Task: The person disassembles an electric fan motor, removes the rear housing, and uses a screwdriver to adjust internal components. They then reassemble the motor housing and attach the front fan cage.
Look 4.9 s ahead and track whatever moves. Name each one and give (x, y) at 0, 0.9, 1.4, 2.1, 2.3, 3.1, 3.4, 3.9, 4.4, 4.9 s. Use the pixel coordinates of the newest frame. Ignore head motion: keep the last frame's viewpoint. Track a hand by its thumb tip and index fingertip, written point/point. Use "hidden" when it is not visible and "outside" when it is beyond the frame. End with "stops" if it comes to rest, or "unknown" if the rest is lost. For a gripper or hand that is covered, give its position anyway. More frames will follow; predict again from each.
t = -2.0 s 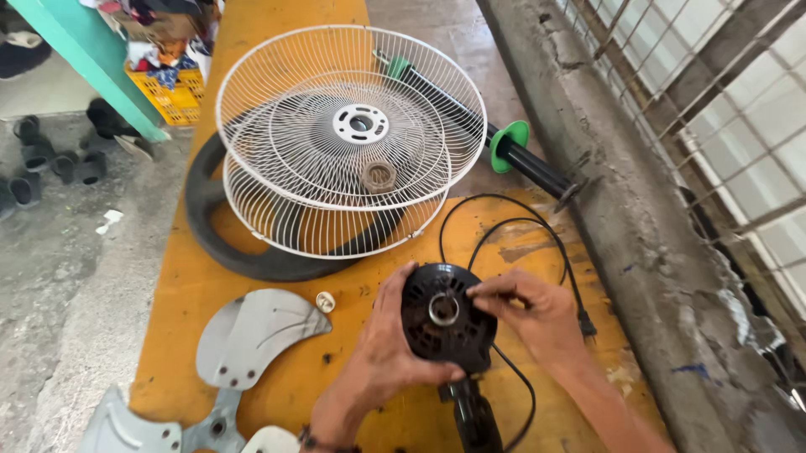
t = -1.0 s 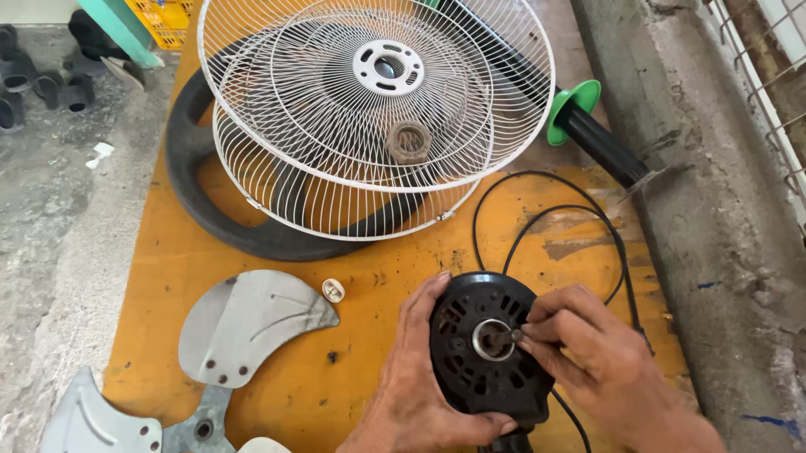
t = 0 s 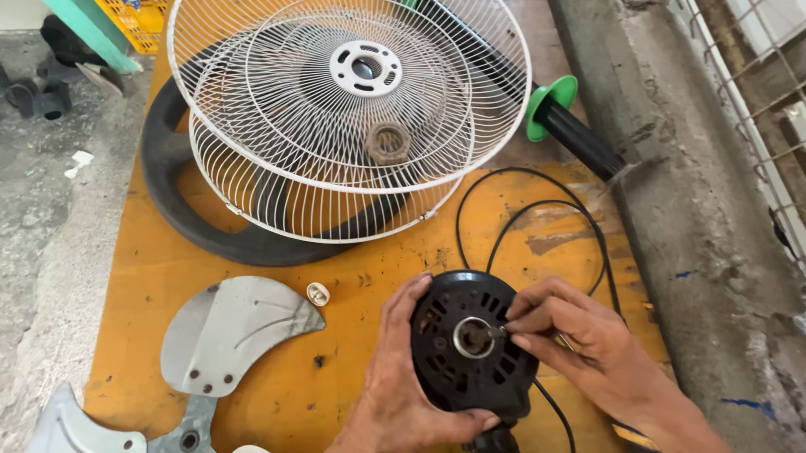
black fan motor with housing: (474, 350) (472, 372) (472, 376) (468, 383) (470, 384) (471, 388) (467, 392) (466, 392) (462, 395) (442, 381)
small metal screw: (501, 331) (486, 324) (491, 329) (490, 334) (488, 337) (498, 334) hidden hidden hidden hidden
left hand: (487, 419)/(419, 279) (486, 430)/(426, 289) (486, 436)/(425, 296) (483, 440)/(423, 299) (485, 440)/(423, 298) (487, 449)/(426, 303) (479, 452)/(430, 310) (478, 451)/(419, 302) outside/(417, 305) (479, 444)/(417, 299)
right hand: (517, 346)/(522, 339) (504, 347)/(496, 332) (508, 341)/(507, 330) (498, 345)/(503, 327) (495, 351)/(496, 335) (507, 350)/(506, 337) (513, 377)/(533, 362) (362, 451)/(350, 410) outside outside

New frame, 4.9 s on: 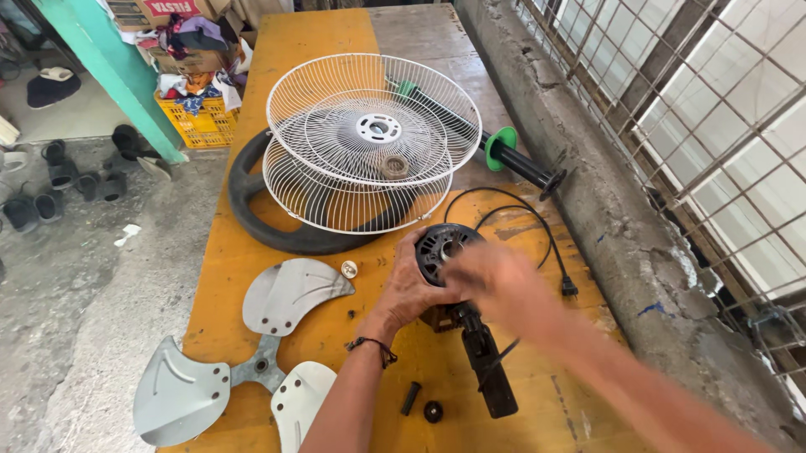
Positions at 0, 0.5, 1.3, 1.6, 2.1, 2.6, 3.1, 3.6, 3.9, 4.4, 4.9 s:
right hand: (454, 289)/(452, 279) (439, 257)/(432, 252) (433, 257)/(432, 251) (429, 244)/(425, 234) (432, 253)/(435, 244) (433, 260)/(433, 254) (441, 258)/(436, 255) (437, 257)/(436, 253) (434, 258)/(437, 252) (436, 260)/(433, 252) (440, 258)/(440, 252)

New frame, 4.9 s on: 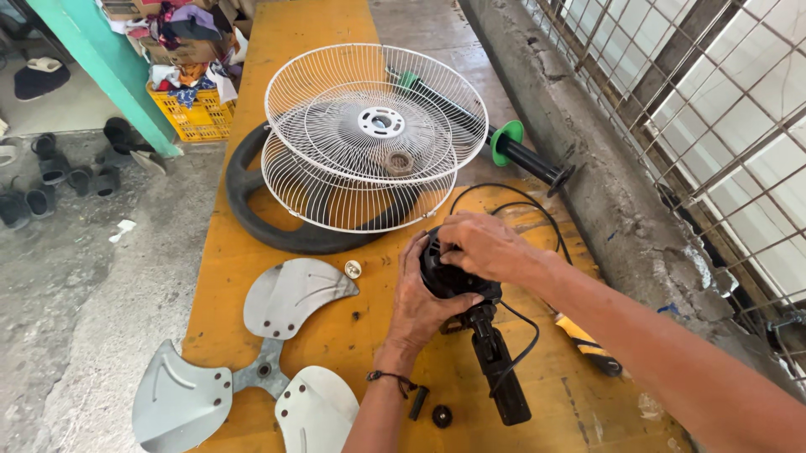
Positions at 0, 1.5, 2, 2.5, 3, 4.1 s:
black fan motor with housing: (458, 281) (467, 272) (471, 268) stops
yellow and black screwdriver: (565, 325) (565, 325) (591, 300) (589, 149) (480, 163) (491, 153)
left hand: (478, 299)/(426, 235) (445, 258)/(436, 254) (447, 258)/(441, 247) stops
right hand: (450, 259)/(449, 253) (546, 253)/(560, 250) (612, 325)/(614, 307) (592, 100)/(585, 118) (467, 136)/(466, 149) (498, 145)/(467, 175)

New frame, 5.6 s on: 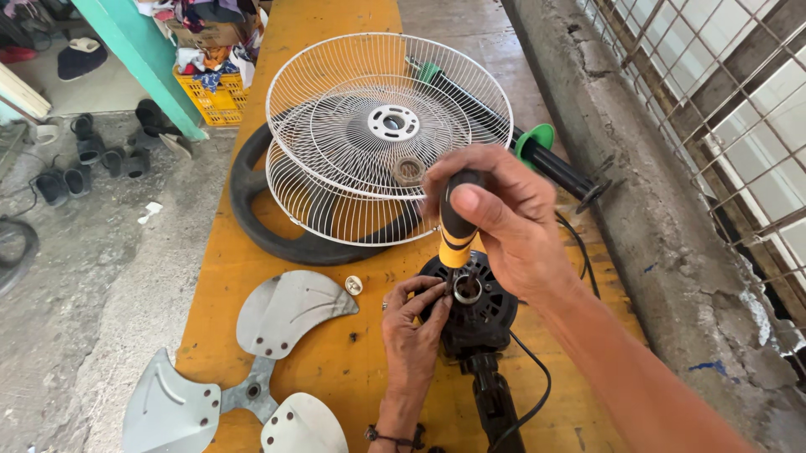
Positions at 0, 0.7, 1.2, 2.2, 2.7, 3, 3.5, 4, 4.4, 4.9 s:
black fan motor with housing: (474, 307) (475, 308) (477, 312) (468, 310) (469, 312) (469, 310) (466, 309) (466, 318) stops
yellow and black screwdriver: (456, 242) (460, 244) (470, 238) (438, 256) (452, 246) (448, 248) (456, 234) (454, 257) (453, 252) (446, 273)
small metal screw: (450, 292) (452, 292) (452, 294) (438, 306) (436, 304) (435, 302) (433, 305) hidden hidden hidden
left hand: (447, 302)/(443, 285) (451, 302)/(446, 286) (449, 303)/(446, 286) (488, 363)/(423, 267) (483, 346)/(424, 265) (484, 345)/(424, 265) (476, 353)/(431, 260) (453, 315)/(417, 261) (460, 279)/(452, 263) (452, 293)/(457, 270)
right hand: (476, 190)/(453, 177) (465, 203)/(465, 181) (468, 196)/(493, 194) (420, 231)/(446, 201) (457, 205)/(481, 187) (448, 209)/(475, 188) (474, 192)/(501, 179) (449, 208)/(490, 187) (446, 206)/(482, 182) (446, 236)/(440, 214)

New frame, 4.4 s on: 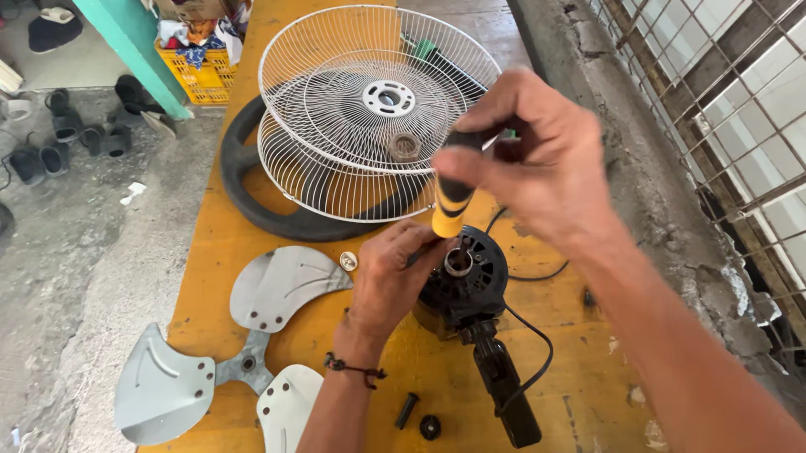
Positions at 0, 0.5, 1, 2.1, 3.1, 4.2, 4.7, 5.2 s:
yellow and black screwdriver: (451, 209) (446, 228) (448, 236) (461, 223) (448, 218) (469, 232) (535, 246) (515, 255)
small metal screw: hidden hidden hidden hidden (436, 267) (417, 271) (442, 273) (438, 273)
left hand: (454, 244)/(446, 228) (447, 257)/(452, 234) (450, 260)/(453, 234) (458, 249)/(450, 240) (432, 276)/(430, 262) (431, 231)/(442, 227) (439, 295)/(427, 228) (470, 331)/(406, 240)
right hand: (445, 162)/(480, 140) (446, 191)/(439, 169) (434, 224)/(446, 171) (421, 173)/(483, 145) (415, 180)/(445, 151) (531, 219)/(505, 215) (542, 264)/(559, 251) (575, 270)/(503, 248)

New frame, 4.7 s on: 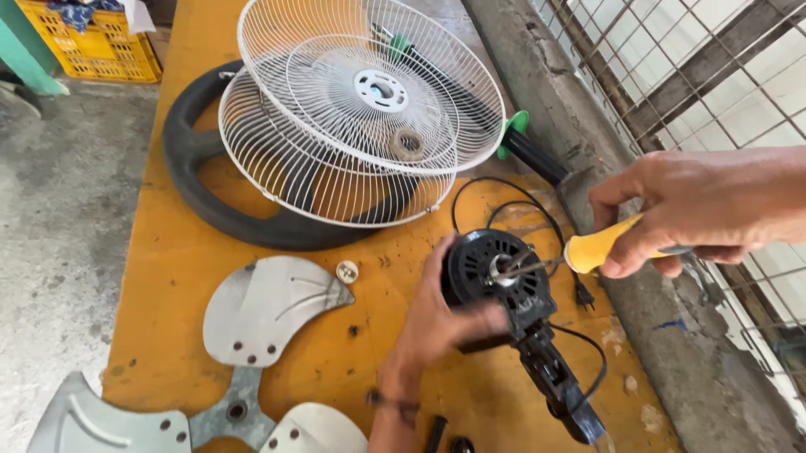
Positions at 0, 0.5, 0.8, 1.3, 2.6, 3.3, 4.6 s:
yellow and black screwdriver: (597, 249) (574, 259) (605, 243) (612, 249) (565, 238) (495, 234) (510, 220)
small metal screw: (489, 282) (483, 283) (480, 283) (483, 283) (481, 277) (494, 273) (524, 250)
left hand: (502, 306)/(459, 234) (519, 342)/(438, 248) (519, 339)/(459, 269) (518, 333)/(457, 266) (524, 337)/(460, 269) (512, 344)/(464, 261) (495, 300)/(468, 264)
right hand: (614, 268)/(619, 253) (641, 272)/(563, 252) (611, 242)/(601, 226) (614, 244)/(623, 248) (599, 250)/(579, 217) (511, 231)/(502, 206) (476, 205)/(472, 191)

